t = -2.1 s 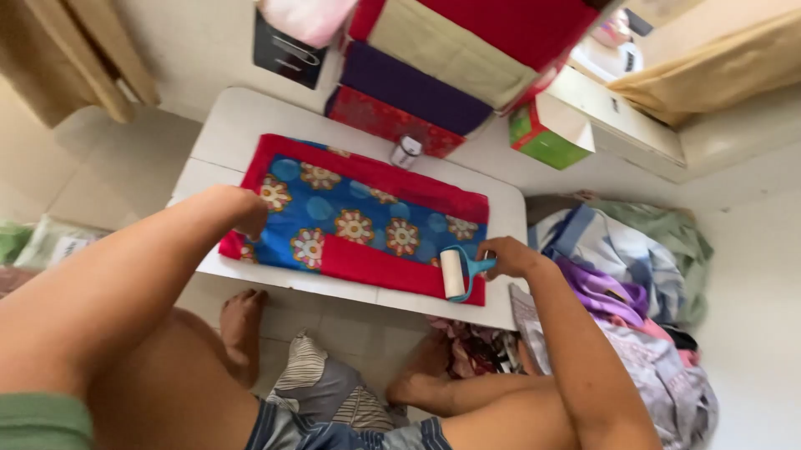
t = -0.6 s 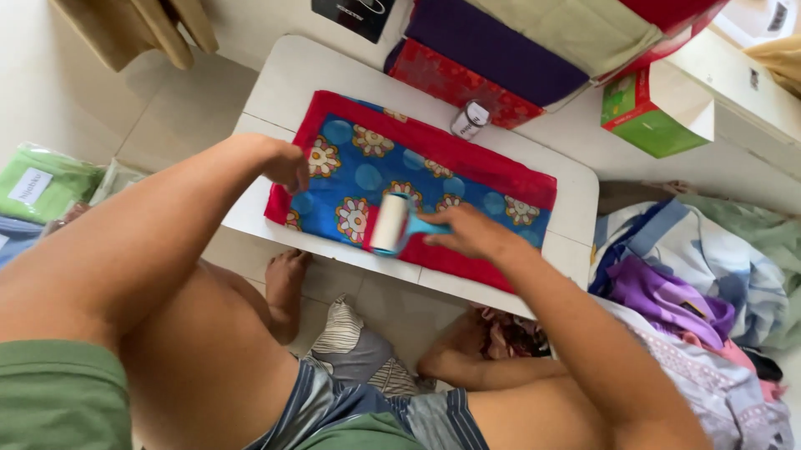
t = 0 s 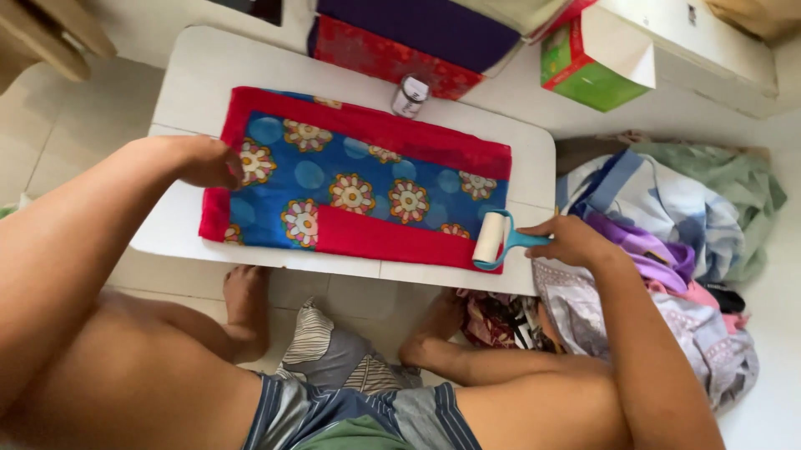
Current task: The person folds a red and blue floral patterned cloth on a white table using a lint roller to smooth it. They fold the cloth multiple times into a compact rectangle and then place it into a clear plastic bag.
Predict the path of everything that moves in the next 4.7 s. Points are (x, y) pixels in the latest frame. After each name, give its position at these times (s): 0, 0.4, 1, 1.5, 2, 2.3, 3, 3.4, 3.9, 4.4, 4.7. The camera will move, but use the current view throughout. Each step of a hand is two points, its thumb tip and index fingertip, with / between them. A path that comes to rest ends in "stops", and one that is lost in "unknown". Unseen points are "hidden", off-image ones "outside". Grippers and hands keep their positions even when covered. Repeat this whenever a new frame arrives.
blue-handled lint roller: (503, 239) (484, 187) (489, 177) (492, 164) (408, 155) (285, 112) (399, 155) (522, 192) (496, 164) (498, 155) (495, 188)
left hand: (239, 187)/(242, 179) (244, 193)/(248, 182) (233, 197)/(240, 175) (241, 187)/(249, 156) (239, 177)/(237, 135) (236, 187)/(238, 157) (231, 188)/(242, 153) (230, 177)/(241, 154) (229, 198)/(231, 186) (238, 189)/(239, 180) (240, 187)/(240, 177)
right hand: (527, 254)/(520, 234) (492, 200)/(510, 206) (499, 174)/(517, 180) (507, 174)/(520, 169) (429, 159)/(421, 143) (310, 114)/(301, 96) (420, 163)/(417, 145) (542, 202)/(544, 190) (508, 182)/(519, 176) (505, 171)/(521, 163) (506, 194)/(522, 204)

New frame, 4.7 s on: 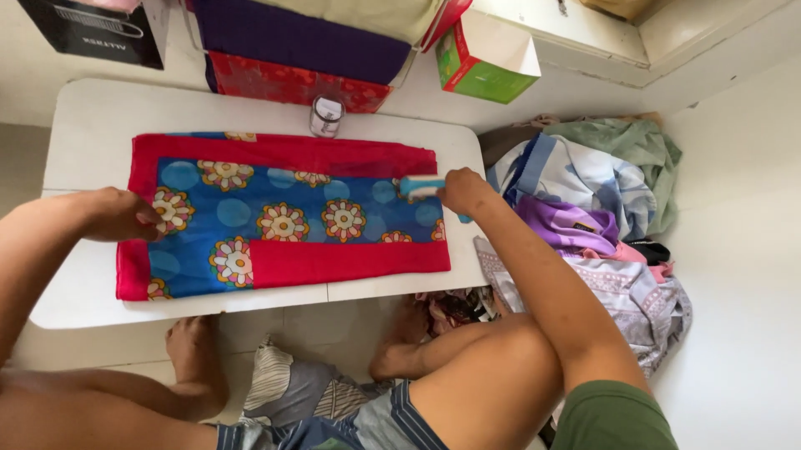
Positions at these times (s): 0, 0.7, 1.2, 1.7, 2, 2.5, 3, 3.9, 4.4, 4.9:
blue-handled lint roller: (427, 188) (431, 233) (428, 254) (254, 272) (155, 292) (408, 255) (421, 219) (199, 228) (441, 209) (304, 191)
left hand: (162, 236)/(162, 225) (146, 258)/(160, 248) (143, 281)/(151, 271) (156, 237)/(151, 221) (141, 217)/(138, 202) (149, 268)/(174, 263) (111, 249)/(146, 250) (145, 265)/(159, 227) (144, 254)/(162, 219) (134, 244)/(146, 231)
right hand: (437, 191)/(455, 198) (446, 227)/(463, 234) (451, 253)/(439, 238) (279, 271)/(264, 259) (180, 294)/(170, 276) (430, 259)/(421, 245) (442, 221)/(433, 208) (232, 230)/(218, 213) (462, 210)/(458, 198) (318, 193)/(314, 178)

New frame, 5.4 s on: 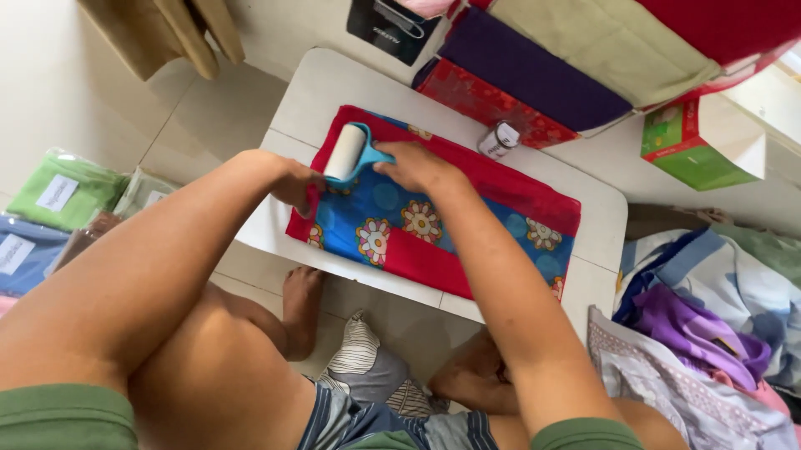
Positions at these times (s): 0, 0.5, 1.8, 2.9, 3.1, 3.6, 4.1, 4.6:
red and blue floral cloth: (432, 209) (432, 209) (432, 209) (432, 209) (432, 209) (432, 209) (430, 223) (457, 211)
blue-handled lint roller: (355, 154) (557, 228) (390, 142) outside (765, 130) (735, 183) stops
left hand: (305, 219)/(322, 191) (308, 210)/(319, 176) (355, 215)/(364, 202) (341, 159)/(349, 138) (376, 156)/(367, 140) (374, 148)/(388, 109) (370, 150)/(382, 129) (367, 138)/(370, 117)
right hand: (377, 163)/(372, 147) (582, 234)/(575, 222) (412, 150)/(405, 133) outside (795, 159)/outside (677, 122)/(700, 114) (552, 222)/(548, 192) (608, 225)/(607, 214)

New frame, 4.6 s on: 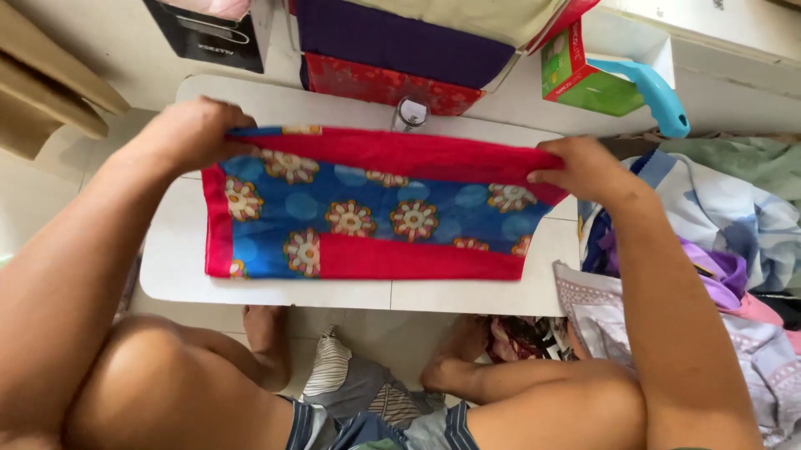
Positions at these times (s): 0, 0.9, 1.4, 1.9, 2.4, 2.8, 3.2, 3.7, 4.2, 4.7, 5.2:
red and blue floral cloth: (369, 204) (364, 229) (364, 225) (358, 224) (359, 226) (360, 224) (356, 225) (358, 225) (351, 217) (358, 212) (375, 217)
left hand: (253, 153)/(253, 130) (266, 271)/(264, 253) (256, 240)/(271, 186) (253, 245)/(268, 181) (256, 242)/(269, 182) (255, 235)/(269, 180) (272, 283)/(307, 212) (248, 279)/(267, 195) (438, 208)/(460, 191) (483, 225)/(485, 194) (283, 310)/(307, 277)
right hand: (531, 178)/(530, 165) (478, 294)/(486, 269) (470, 240)/(485, 211) (539, 279)/(536, 262) (495, 286)/(506, 258) (508, 308)/(509, 307) (521, 254)/(524, 230) (489, 216)/(493, 180) (478, 254)/(500, 237) (529, 297)/(534, 287) (516, 290)/(525, 279)

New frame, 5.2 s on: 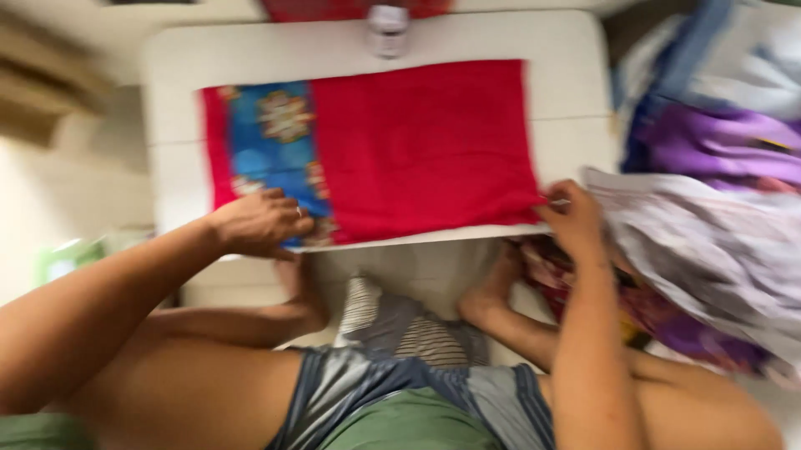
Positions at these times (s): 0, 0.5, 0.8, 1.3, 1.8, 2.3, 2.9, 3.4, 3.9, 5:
red and blue floral cloth: (373, 154) (375, 157) (368, 154) (359, 158) (359, 159) (349, 173) stops
blue-handled lint roller: outside outside outside outside outside outside outside (516, 155) (498, 124) (497, 220)
left hand: (296, 261)/(312, 226) (242, 253)/(238, 241) (226, 246)/(216, 241) (220, 249)/(224, 249) (238, 240)/(237, 225) (233, 226)/(232, 201) (255, 173)/(249, 146) (238, 199)/(239, 176) (236, 195)/(238, 169) (220, 212)/(227, 212)
right hand: (538, 206)/(547, 192) (524, 198)/(534, 198) (532, 208)/(539, 194) (550, 216)/(537, 204) (495, 208)/(508, 187) (652, 25)/outside outside (544, 155)/(542, 148) (520, 126)/(522, 136) (522, 215)/(523, 217)

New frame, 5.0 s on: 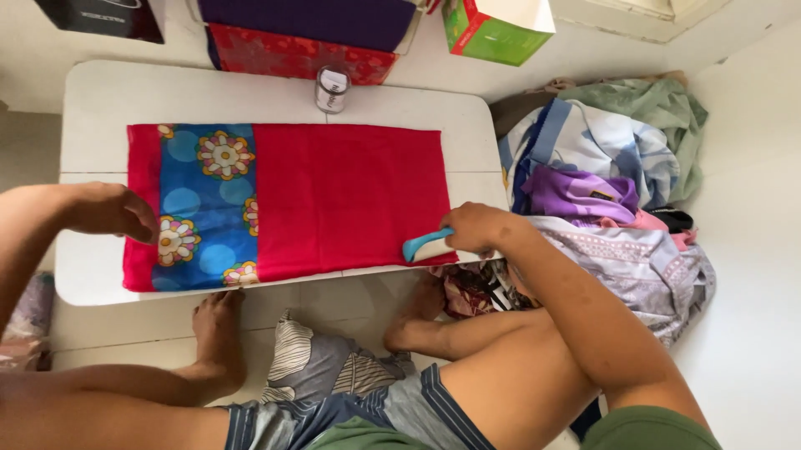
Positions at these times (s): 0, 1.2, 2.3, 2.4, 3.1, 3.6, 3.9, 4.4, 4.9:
blue-handled lint roller: (431, 245) (181, 203) (296, 148) (247, 146) (274, 148) (449, 152) (366, 212) (476, 225) (327, 251)
left hand: (146, 239)/(153, 241) (142, 199)/(129, 184) (141, 206)/(123, 185) (142, 213)/(124, 190) (138, 229)/(159, 201) (136, 236)/(153, 224) (159, 250)/(179, 249) (115, 271)/(142, 267) (152, 204)/(151, 182)
right hand: (451, 238)/(451, 242) (221, 211)/(185, 196) (326, 149)/(304, 142) (275, 142)/(250, 138) (309, 149)/(281, 138) (479, 152)/(458, 143) (400, 215)/(377, 204) (506, 232)/(483, 220) (357, 256)/(332, 247)

